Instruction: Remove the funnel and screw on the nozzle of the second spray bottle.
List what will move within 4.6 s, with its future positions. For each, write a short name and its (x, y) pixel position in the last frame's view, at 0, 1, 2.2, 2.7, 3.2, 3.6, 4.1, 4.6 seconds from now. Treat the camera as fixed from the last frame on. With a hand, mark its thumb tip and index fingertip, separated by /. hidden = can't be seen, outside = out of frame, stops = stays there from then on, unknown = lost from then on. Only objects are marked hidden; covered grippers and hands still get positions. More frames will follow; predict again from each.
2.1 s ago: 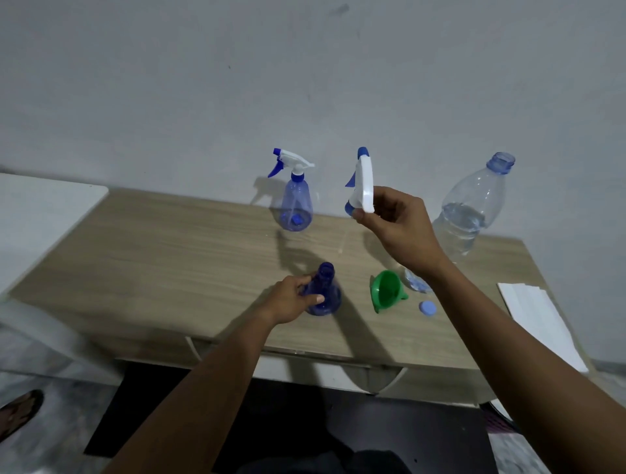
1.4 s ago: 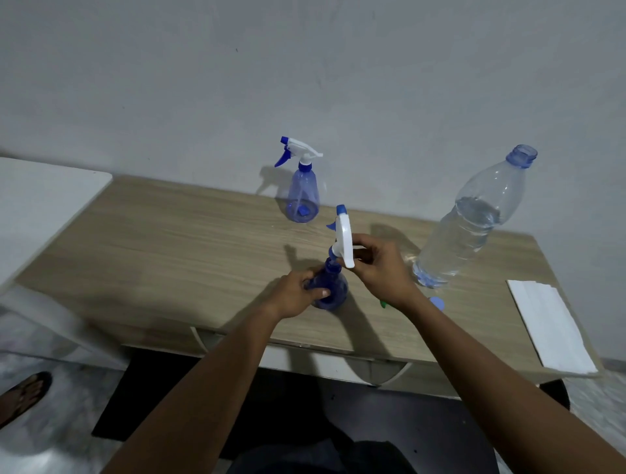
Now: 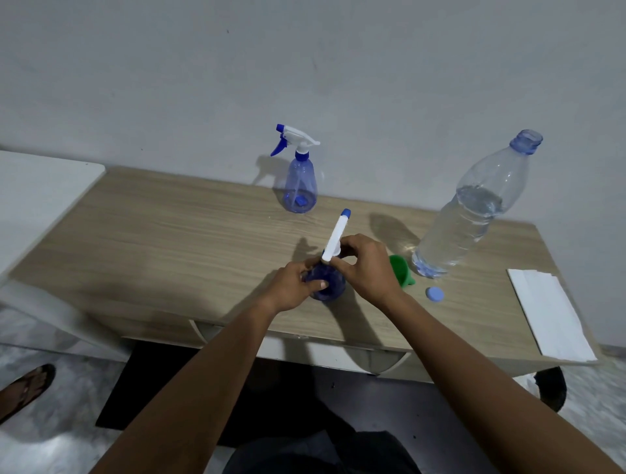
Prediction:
white and blue spray nozzle: (336, 237) (339, 238) (337, 237) (338, 237) (336, 236) (338, 238) (334, 244) (328, 252)
round dark blue spray bottle: (328, 281) (328, 281) (328, 280) (327, 281) (328, 280) (325, 288) (316, 307) (320, 314)
left hand: (322, 284)/(326, 262) (322, 286)/(327, 265) (323, 283)/(327, 261) (324, 283)/(325, 260) (324, 283)/(325, 264) (328, 291)/(328, 272) (323, 301)/(320, 291) (317, 309)/(319, 307)
right hand: (329, 260)/(334, 251) (331, 260)/(329, 252) (326, 269)/(340, 252) (329, 264)/(337, 253) (332, 263)/(329, 251) (328, 263)/(328, 254) (316, 258)/(326, 252) (314, 262)/(318, 266)

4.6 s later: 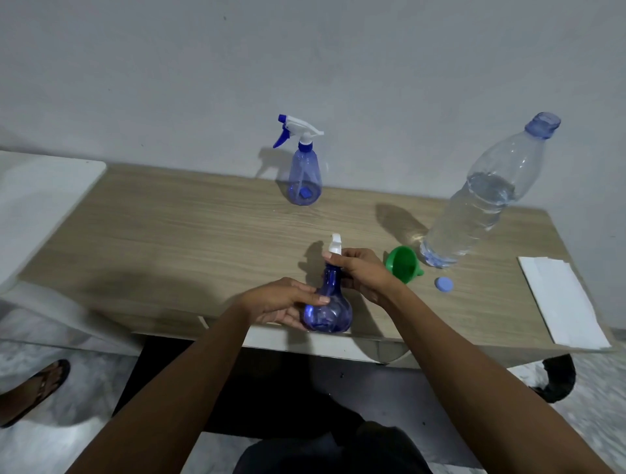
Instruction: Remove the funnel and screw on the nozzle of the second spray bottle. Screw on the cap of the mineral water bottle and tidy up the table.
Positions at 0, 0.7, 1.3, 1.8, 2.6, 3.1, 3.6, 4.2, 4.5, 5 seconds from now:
white and blue spray nozzle: (335, 245) (338, 244) (340, 242) (359, 164) (352, 149) stops
round dark blue spray bottle: (329, 308) (332, 308) (332, 305) (345, 221) (349, 190) stops
light blue bottle cap: (444, 283) (444, 283) (444, 283) hidden hidden hidden (448, 285) (552, 193) (594, 112) (556, 122)
large clear water bottle: (485, 193) (485, 193) (485, 193) (485, 193) (485, 193) (485, 193) (485, 193) (493, 202) (499, 204) (494, 203)
left hand: (325, 303)/(328, 301) (328, 303)/(330, 300) (330, 301)/(332, 297) (339, 235)/(336, 211) (346, 202)/(338, 193) (417, 242)/(403, 223) (476, 241)/(453, 216) (511, 207)/(496, 176) (543, 175)/(495, 137) (529, 174)/(492, 137)
right hand: (321, 256)/(326, 260) (323, 256)/(328, 261) (325, 255)/(328, 255) (352, 197)/(357, 188) (359, 176)/(370, 163) (442, 258)/(443, 250) (441, 291)/(443, 281) (545, 199)/(538, 188) (586, 120)/(572, 108) (556, 123)/(538, 113)

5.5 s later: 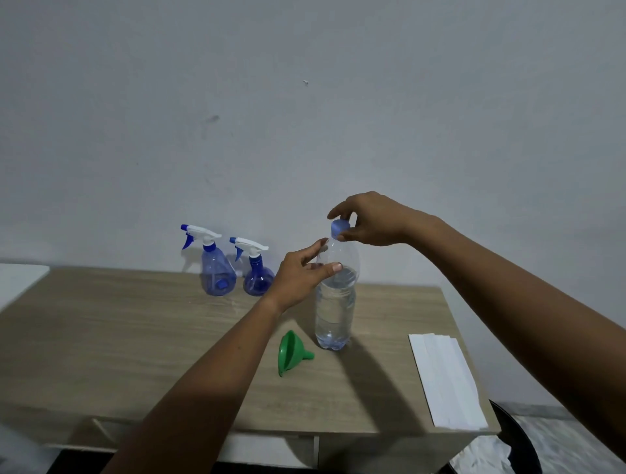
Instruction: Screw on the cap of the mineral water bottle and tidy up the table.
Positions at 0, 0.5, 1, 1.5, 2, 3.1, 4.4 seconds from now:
green funnel: (292, 353) (292, 353) (292, 353) (292, 353) (297, 350) (277, 320) (291, 285)
light blue bottle cap: (340, 229) (337, 228) (340, 227) (341, 229) (343, 227) (341, 227) (325, 189)
large clear water bottle: (336, 288) (335, 288) (336, 287) (335, 288) (336, 281) (335, 278) (323, 238)
left hand: (340, 266)/(325, 238) (339, 267)/(326, 241) (340, 267)/(327, 238) (342, 289)/(317, 248) (306, 365)/(300, 323) (290, 324)/(274, 322) (301, 298)/(287, 288)
right hand: (336, 235)/(331, 220) (326, 229)/(352, 230) (329, 229)/(358, 231) (327, 245)/(343, 238) (320, 316)/(342, 279) (318, 307)/(340, 276) (321, 285)/(346, 265)

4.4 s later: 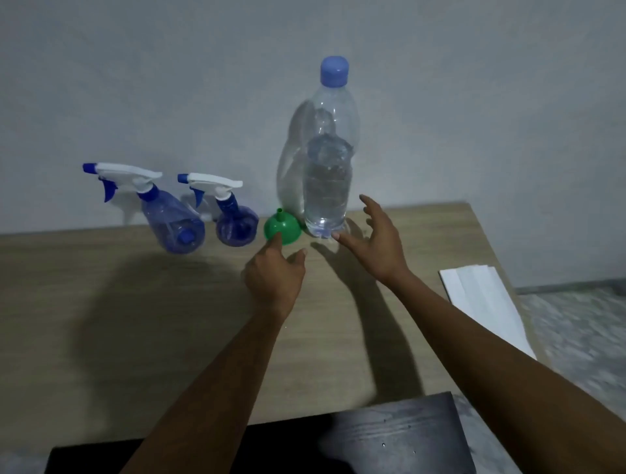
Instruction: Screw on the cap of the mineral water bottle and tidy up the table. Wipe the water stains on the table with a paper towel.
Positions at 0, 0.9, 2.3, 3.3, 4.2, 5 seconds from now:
white paper towel sheet: (487, 303) (487, 303) (503, 302) (543, 272) (366, 288) (196, 259)
left hand: (304, 248)/(281, 236) (489, 368)/(476, 328) (501, 364)/(482, 319) (499, 365)/(493, 306) (348, 356)/(331, 332) (186, 357)/(162, 314)
right hand: (332, 232)/(362, 196) (528, 368)/(530, 355) (541, 323)/(542, 325) outside/(619, 258) (397, 297)/(387, 283) (175, 292)/(176, 279)

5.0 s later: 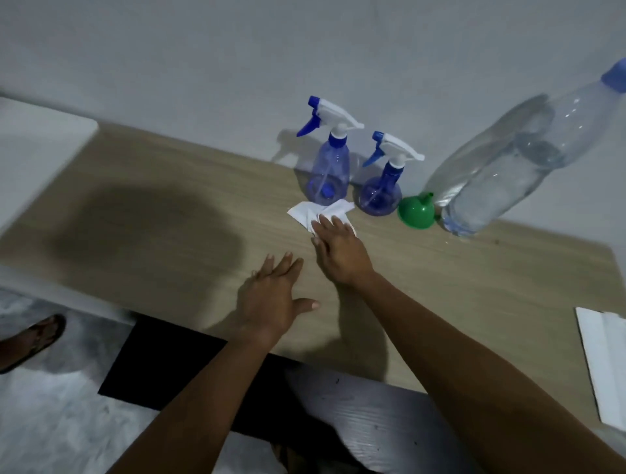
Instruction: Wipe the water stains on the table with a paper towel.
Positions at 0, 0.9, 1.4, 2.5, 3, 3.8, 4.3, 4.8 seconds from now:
white paper towel sheet: (323, 215) (325, 225) (354, 223) (432, 248) (416, 266) (409, 311) (441, 273) (458, 242)
left hand: (319, 299)/(299, 255) (319, 298)/(299, 256) (319, 298)/(299, 254) (370, 347)/(363, 282) (368, 345)/(361, 280) (368, 346)/(362, 281) (396, 340)/(385, 274) (397, 338)/(388, 266)
right hand: (318, 239)/(315, 227) (321, 253)/(317, 231) (342, 245)/(349, 225) (450, 260)/(436, 249) (422, 289)/(406, 269) (421, 343)/(399, 319) (448, 274)/(445, 266) (440, 270)/(446, 249)

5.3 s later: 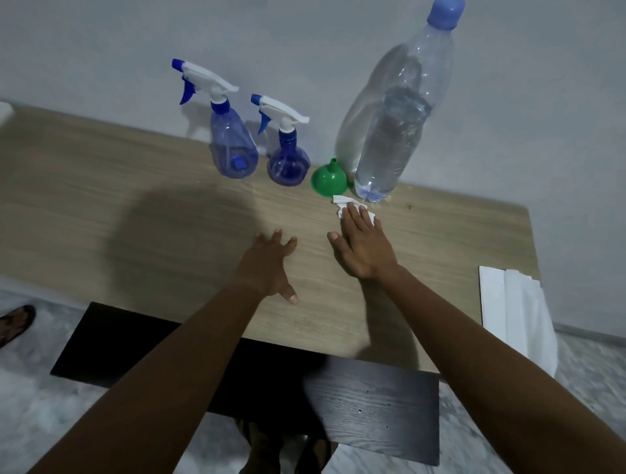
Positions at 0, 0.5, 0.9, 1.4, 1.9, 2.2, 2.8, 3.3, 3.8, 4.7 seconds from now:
white paper towel sheet: (350, 207) (277, 197) (224, 195) (169, 271) (225, 302) (252, 296) (316, 291) (439, 289) outside (595, 331)
left hand: (296, 301)/(293, 234) (226, 302)/(209, 244) (171, 299)/(160, 251) (147, 303)/(127, 256) (200, 325)/(185, 267) (223, 321)/(222, 273) (282, 333)/(277, 290) (360, 326)/(357, 283) (577, 343)/(547, 280) (557, 334)/(534, 281)
right hand: (334, 232)/(345, 209) (265, 227)/(272, 205) (217, 216)/(220, 200) (176, 298)/(169, 276) (224, 334)/(222, 305) (243, 332)/(256, 299) (317, 322)/(315, 305) (449, 300)/(440, 290) outside (602, 359)/(588, 343)

